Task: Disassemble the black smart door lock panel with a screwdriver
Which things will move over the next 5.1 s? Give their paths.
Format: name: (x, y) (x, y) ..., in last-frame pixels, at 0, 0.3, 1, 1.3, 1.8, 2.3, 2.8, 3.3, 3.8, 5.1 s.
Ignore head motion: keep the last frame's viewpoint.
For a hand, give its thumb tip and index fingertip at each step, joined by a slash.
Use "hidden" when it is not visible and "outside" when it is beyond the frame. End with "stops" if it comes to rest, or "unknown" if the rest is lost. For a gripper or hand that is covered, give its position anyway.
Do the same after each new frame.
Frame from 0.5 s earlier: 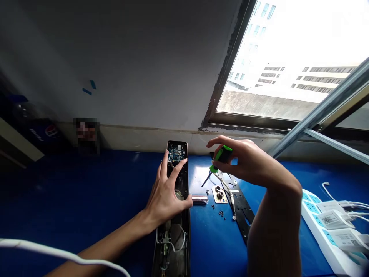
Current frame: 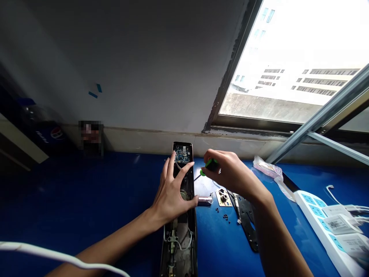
green and black screwdriver: (208, 168) (207, 190) (203, 209) stops
small black plastic bracket: hidden hidden hidden (183, 174) (182, 175) (224, 192) (234, 219) (233, 227) (235, 235) (235, 235)
left hand: (197, 196)/(193, 164) (197, 196)/(198, 180) (189, 183)/(195, 180) (176, 170)/(183, 168) (171, 168)/(176, 172) (201, 195)/(204, 195) (224, 212)/(222, 216) (228, 216)/(225, 218) (215, 199)/(217, 200) (175, 165)/(177, 169)
right hand: (206, 169)/(206, 167) (209, 191)/(206, 186) (199, 192)/(198, 189) (190, 174)/(189, 176) (189, 179)/(190, 184) (229, 190)/(231, 197) (243, 221)/(248, 231) (241, 227)/(247, 237) (237, 200)/(241, 210) (187, 173)/(184, 174)

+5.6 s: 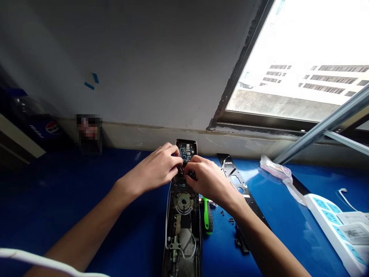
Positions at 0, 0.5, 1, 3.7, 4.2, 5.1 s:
left hand: (177, 165)/(179, 171) (177, 166)/(177, 172) (177, 165)/(178, 169) (210, 193)/(211, 193) (208, 185)/(210, 186) (181, 169)/(178, 172)

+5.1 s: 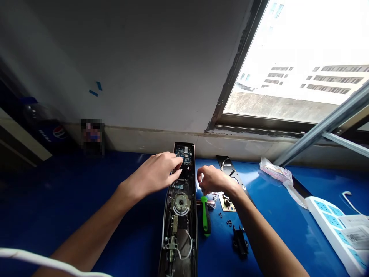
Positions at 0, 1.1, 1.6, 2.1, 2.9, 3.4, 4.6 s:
green and black screwdriver: (205, 211) (188, 155) (201, 145) (234, 140) (232, 152) (233, 155) (241, 180)
black smart door lock panel: (181, 209) (181, 209) (181, 209) (181, 208) (188, 231) (190, 235) (192, 248)
left hand: (179, 171)/(176, 174) (183, 155)/(190, 149) (185, 153)/(182, 144) (177, 155)/(179, 151) (189, 163)/(190, 155) (189, 164)/(192, 157) (190, 172)/(193, 161)
right hand: (194, 186)/(196, 184) (197, 151)/(203, 151) (210, 147)/(215, 144) (235, 138)/(245, 127) (230, 150)/(239, 134) (225, 155)/(235, 139) (218, 176)/(235, 177)

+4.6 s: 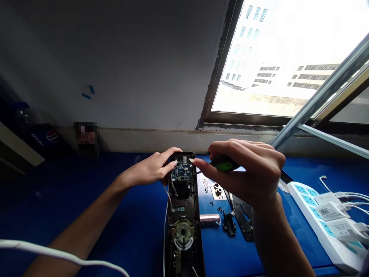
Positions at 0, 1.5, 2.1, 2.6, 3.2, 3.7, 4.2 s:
green and black screwdriver: (219, 164) (223, 168) (226, 166) (227, 163) (225, 167) stops
black smart door lock panel: (183, 229) (183, 239) (184, 244) (185, 242) stops
left hand: (180, 164)/(183, 155) (186, 171)/(193, 154) (188, 181)/(198, 165) (188, 182)/(198, 167) stops
right hand: (197, 160)/(211, 159) (211, 168)/(206, 152) (216, 170)/(206, 148) (215, 162)/(210, 147) (214, 168)/(209, 150) (218, 165)/(210, 153) (217, 166)/(207, 147)

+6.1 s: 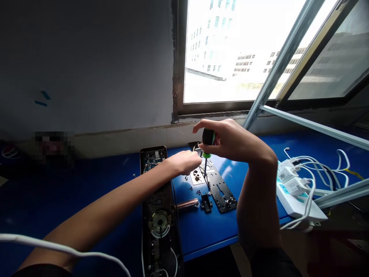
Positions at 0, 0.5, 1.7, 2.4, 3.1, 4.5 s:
green and black screwdriver: (208, 148) (207, 148) (155, 131) (169, 132) (163, 138) (166, 133)
left hand: (187, 169)/(188, 173) (189, 167)/(188, 172) (152, 160)/(164, 154) (154, 160)/(166, 154) (156, 161)/(166, 152) (157, 162)/(166, 150)
right hand: (201, 147)/(193, 136) (200, 148)/(192, 137) (154, 133)/(145, 113) (158, 124)/(171, 117) (158, 137)/(156, 132) (161, 135)/(154, 120)

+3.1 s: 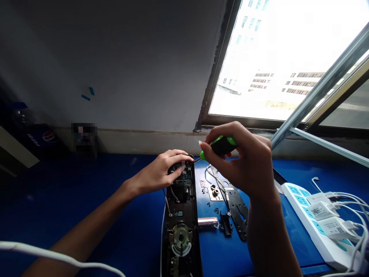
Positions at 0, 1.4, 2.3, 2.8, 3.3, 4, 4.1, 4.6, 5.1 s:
green and black screwdriver: (214, 150) (218, 145) (220, 145) (221, 144) (233, 140) (244, 160) (244, 166) (242, 167) (229, 154)
left hand: (185, 169)/(195, 161) (186, 169)/(195, 159) (186, 168)/(196, 158) (185, 167)/(196, 159) (189, 168)/(195, 161) (207, 174)/(205, 182) (206, 174)/(206, 182) (211, 173)/(211, 181) (178, 164)/(185, 157)
right hand: (207, 148)/(209, 143) (209, 145)/(210, 130) (213, 149)/(215, 131) (215, 147)/(216, 131) (225, 140)/(237, 127) (239, 160)/(234, 147) (238, 166)/(232, 154) (237, 167)/(232, 157) (223, 154)/(222, 135)

